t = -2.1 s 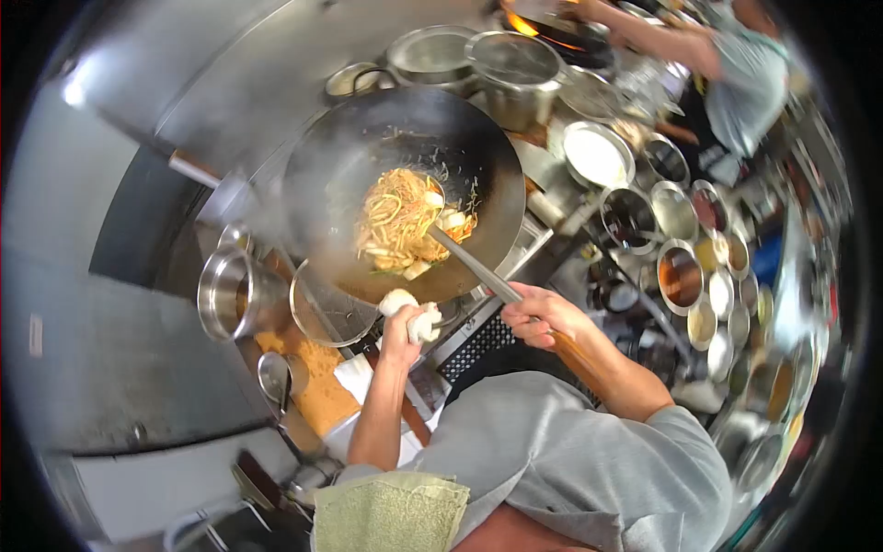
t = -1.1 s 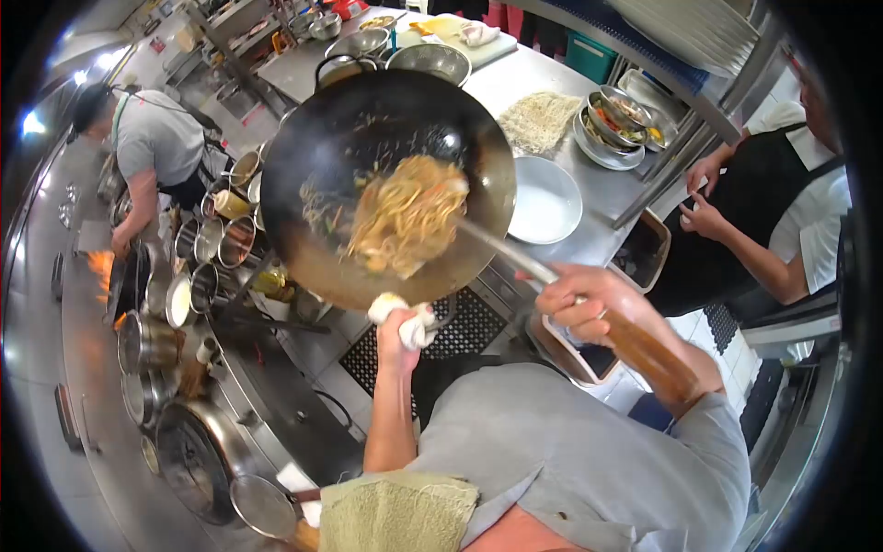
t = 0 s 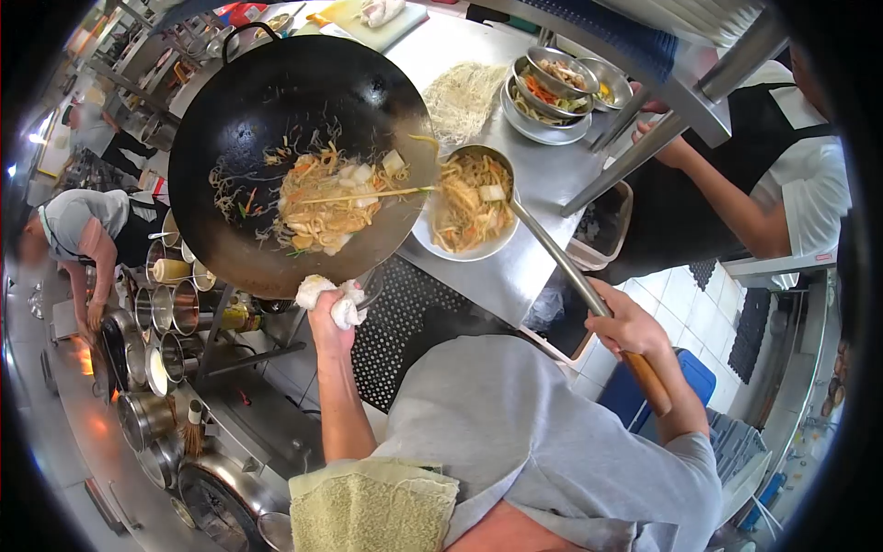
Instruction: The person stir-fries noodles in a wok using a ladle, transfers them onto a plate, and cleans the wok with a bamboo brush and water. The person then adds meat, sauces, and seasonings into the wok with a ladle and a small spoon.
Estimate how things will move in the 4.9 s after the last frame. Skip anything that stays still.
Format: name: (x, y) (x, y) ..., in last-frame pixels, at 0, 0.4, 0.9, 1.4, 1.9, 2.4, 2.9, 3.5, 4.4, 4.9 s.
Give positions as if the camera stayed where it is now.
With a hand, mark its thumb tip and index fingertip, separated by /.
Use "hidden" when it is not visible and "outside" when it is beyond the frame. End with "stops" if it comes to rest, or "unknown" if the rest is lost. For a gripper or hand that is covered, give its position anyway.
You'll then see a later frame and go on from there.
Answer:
large black wok: (304, 167) (304, 173) (303, 174) (309, 164) (322, 161) (317, 161) (311, 161) (307, 147) (309, 160) (306, 148)
long steel ladle with wooden handle: (566, 266) (549, 282) (531, 271) (398, 246) (441, 215) (546, 243) (531, 214) (542, 253) (486, 201) (495, 203)
white folded cloth: (334, 299) (337, 305) (340, 303) (351, 294) (357, 290) (352, 287) (351, 292) (347, 275) (355, 287) (343, 272)
stir-fried noodles: (335, 200) (338, 205) (337, 209) (343, 206) (389, 199) (387, 186) (383, 185) (383, 180) (437, 210) (443, 208)
left hand: (336, 292)/(337, 279) (339, 296)/(339, 286) (342, 294)/(341, 288) (353, 287)/(354, 277) (361, 283)/(364, 269) (356, 281)/(358, 270) (353, 287)/(354, 275) (350, 269)/(350, 260) (359, 278)/(361, 268) (343, 262)/(352, 259)
right hand: (591, 326)/(578, 288) (563, 344)/(569, 304) (545, 339)/(552, 300) (442, 283)/(429, 249) (485, 258)/(470, 226) (605, 283)/(591, 256) (581, 271)/(574, 239) (586, 305)/(579, 279) (536, 257)/(528, 226) (533, 251)/(527, 219)

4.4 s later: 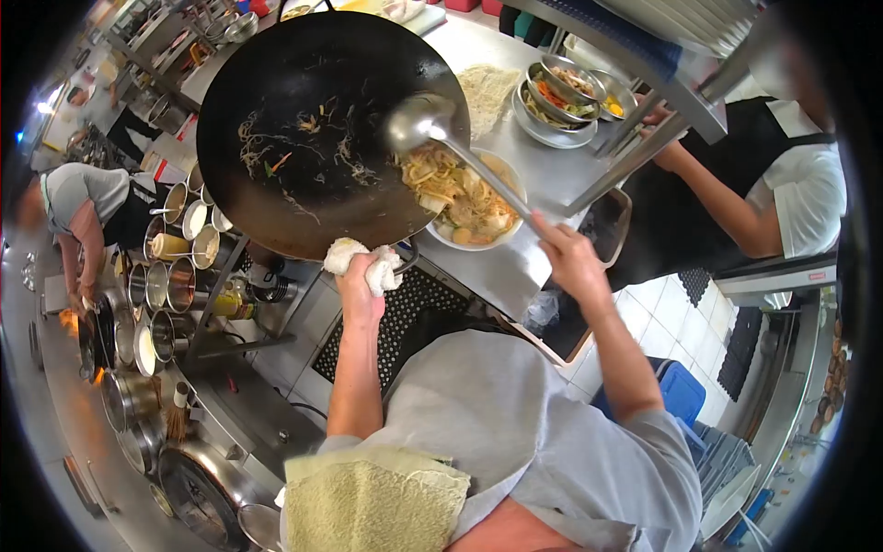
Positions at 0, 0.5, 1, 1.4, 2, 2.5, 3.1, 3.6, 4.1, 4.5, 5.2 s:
large black wok: (333, 135) (329, 122) (346, 132) (342, 117) (340, 128) (343, 129) (343, 125) (339, 127) (318, 130) (299, 165) (232, 378)
long steel ladle with wooden handle: (499, 189) (507, 192) (531, 225) (555, 261) (469, 210) (438, 210) (518, 238) (519, 246) (550, 237) (569, 259) (563, 304)
white folded cloth: (366, 264) (354, 249) (371, 271) (373, 247) (372, 258) (370, 259) (365, 252) (365, 254) (338, 260) (302, 296) (311, 474)
stir-fried noodles: (453, 193) (457, 191) (469, 207) (466, 219) (473, 202) stops
left hand: (370, 255)/(373, 246) (355, 239)/(364, 237) (377, 264)/(376, 254) (378, 238)/(374, 230) (379, 249)/(376, 243) (378, 250)/(375, 246) (366, 244)/(377, 239) (371, 245)/(368, 239) (339, 251)/(344, 246) (301, 287)/(309, 283) (293, 473)/(299, 465)
right hand: (544, 245)/(538, 215) (541, 240)/(537, 209) (570, 277)/(568, 249) (588, 321)/(589, 293) (505, 263)/(501, 232) (477, 257)/(473, 227) (564, 291)/(560, 267) (554, 300)/(551, 275) (587, 294)/(584, 266) (584, 323)/(587, 294) (594, 360)/(591, 333)

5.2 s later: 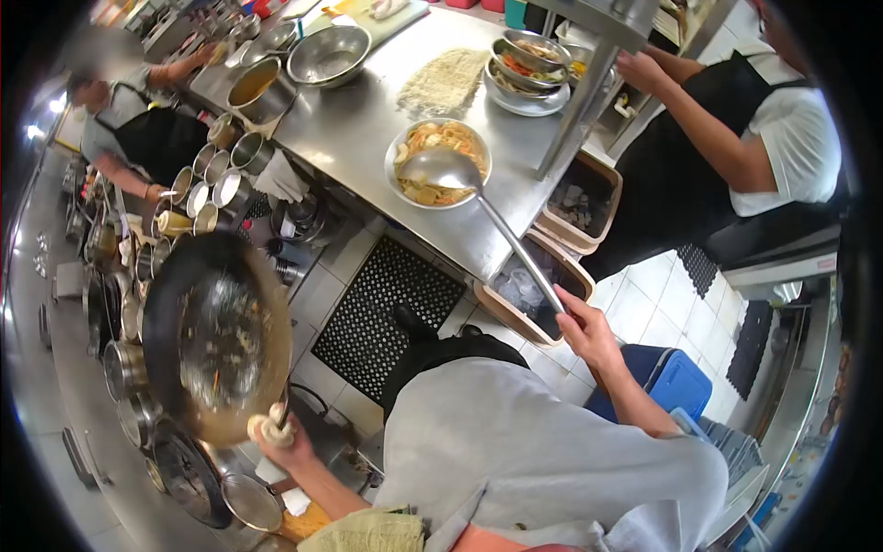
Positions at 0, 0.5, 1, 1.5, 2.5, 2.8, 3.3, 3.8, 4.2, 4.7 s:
large black wok: (217, 338) (179, 445) (199, 474) (211, 454) stops
long steel ladle with wooden handle: (524, 257) (477, 204) (211, 276) (136, 377) (130, 383) (119, 379) (145, 358) (127, 383) (114, 373) (128, 376)
white folded cloth: (272, 426) (230, 484) (221, 477) (230, 427) hidden hidden (397, 337) (405, 333) (227, 423) (203, 406)
left hand: (255, 424)/(262, 416) (225, 467)/(224, 468) (212, 478)/(211, 471) (225, 439)/(221, 429) (370, 344)/(375, 348) (392, 336)/(396, 338) (384, 339)/(390, 338) (394, 326)/(405, 333) (226, 407)/(223, 435) (199, 394)/(201, 413)
right hand: (562, 318)/(557, 288) (503, 228)/(475, 215) (228, 277)/(222, 283) (145, 364)/(143, 367) (129, 386)/(132, 384) (112, 365)/(116, 367) (142, 324)/(148, 338) (126, 381)/(128, 377) (108, 356)/(114, 370) (139, 363)/(137, 366)

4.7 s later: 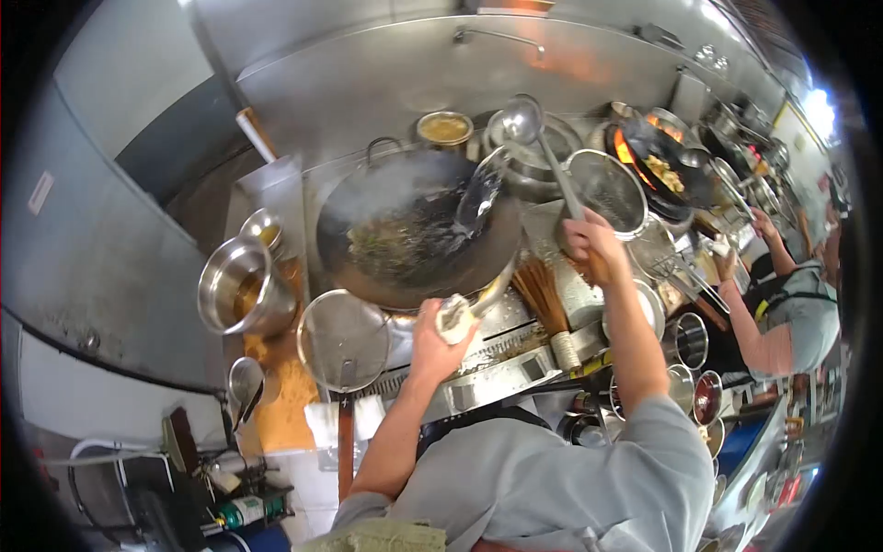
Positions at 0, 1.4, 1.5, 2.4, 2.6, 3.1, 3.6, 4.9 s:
long steel ladle with wooden handle: (563, 186) (421, 299) (401, 295) (391, 313) (370, 313) (323, 285) (224, 309) (226, 314)
white folded cloth: (455, 319) (371, 337) (349, 329) (352, 348) (376, 390) (346, 369) (249, 369) (472, 324)
bamboo wok brush: (548, 309) (548, 309) (547, 305) (433, 205) (449, 141) (456, 227) (381, 245) (414, 201)
left hand: (475, 324)/(449, 308) (359, 319)/(401, 309) (343, 317)/(383, 307) (342, 344)/(374, 329) (377, 381)/(371, 367) (347, 380)/(334, 360) (258, 372)/(240, 358) (465, 339)/(455, 311)
right hand: (571, 224)/(569, 213) (509, 335)/(491, 331) (540, 343)/(543, 321) (483, 223)/(461, 198) (480, 192)/(477, 157) (505, 240)/(493, 211) (414, 257)/(404, 237) (441, 222)/(436, 203)

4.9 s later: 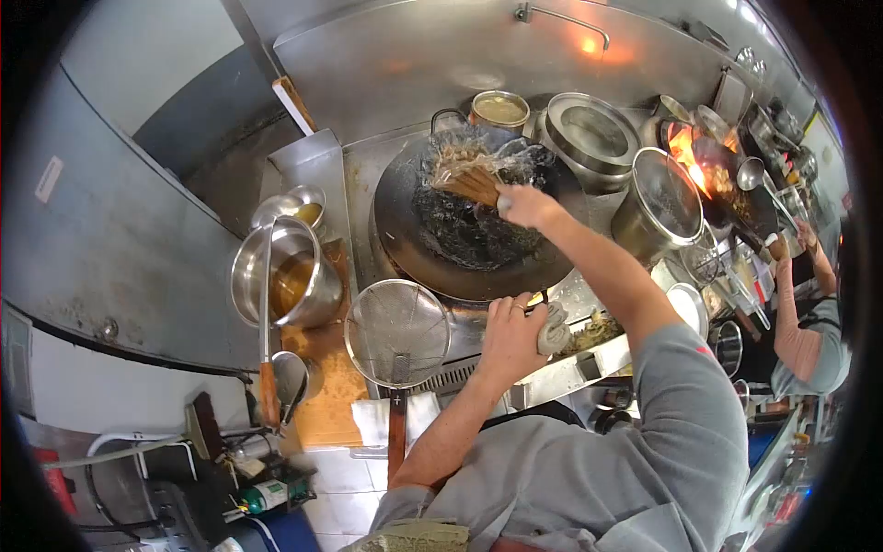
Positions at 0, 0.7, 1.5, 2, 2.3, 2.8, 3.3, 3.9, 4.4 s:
large black wok: (479, 214) (476, 216) (490, 217) (506, 213) (509, 213) (510, 211) (510, 211) (520, 211) (519, 221)
white folded cloth: (555, 330) (549, 333) (547, 334) (546, 333) (547, 334) (545, 345) (497, 362) (489, 312) (504, 303)
bamboo wok brush: (477, 186) (465, 179) (492, 205) (516, 197) (483, 221) (473, 246) (534, 257) (500, 183) (564, 252)
left hand: (546, 344)/(539, 315) (548, 342)/(539, 320) (554, 345)/(542, 321) (554, 344)/(543, 323) (556, 346)/(544, 324) (554, 352)/(544, 329) (478, 339)/(511, 334) (481, 289)/(496, 292) (499, 277)/(509, 281)
right hand: (511, 212)/(504, 191) (507, 208)/(499, 185) (525, 224)/(513, 200) (530, 217)/(514, 195) (506, 244)/(488, 217) (501, 271)/(483, 242) (562, 256)/(537, 235) (508, 203)/(502, 192) (571, 274)/(560, 256)

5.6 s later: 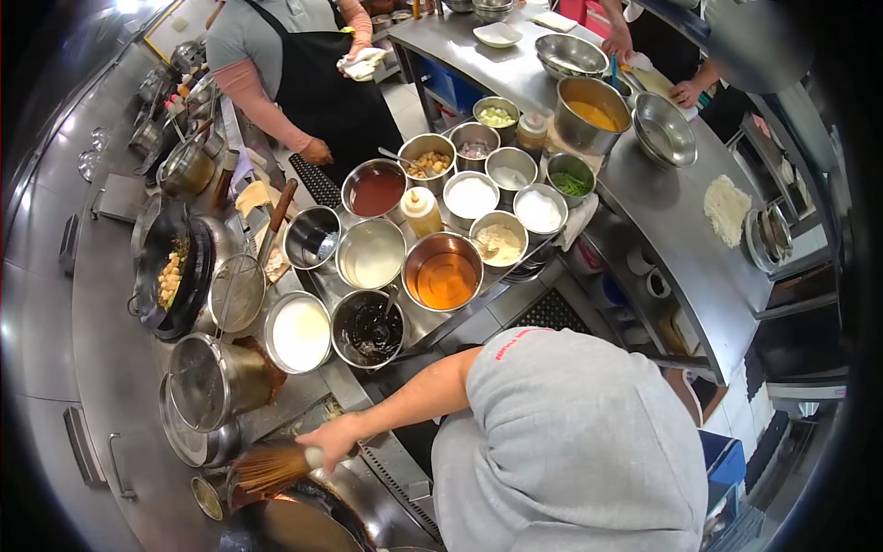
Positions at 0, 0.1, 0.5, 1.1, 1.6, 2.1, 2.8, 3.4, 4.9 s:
large black wok: (292, 531) (296, 531) outside outside outside outside outside outside outside
white folded cloth: hidden hidden outside (380, 550) outside (381, 551) outside outside outside
bamboo wok brush: (283, 465) (282, 464) (275, 470) outside (282, 517) (270, 509) outside (304, 478) (317, 487)
left hand: (354, 533)/(355, 532) (355, 532)/(355, 532) (367, 551)/outside (377, 546)/outside (372, 547)/outside (376, 547)/outside (374, 548)/outside (376, 550)/outside outside
right hand: (335, 475)/(299, 436) (335, 476)/(300, 437) (335, 472)/(299, 436) (295, 518)/(267, 524) (288, 485)/(276, 500) (280, 485)/(264, 501) (315, 543)/(286, 551) (322, 450)/(300, 459) outside

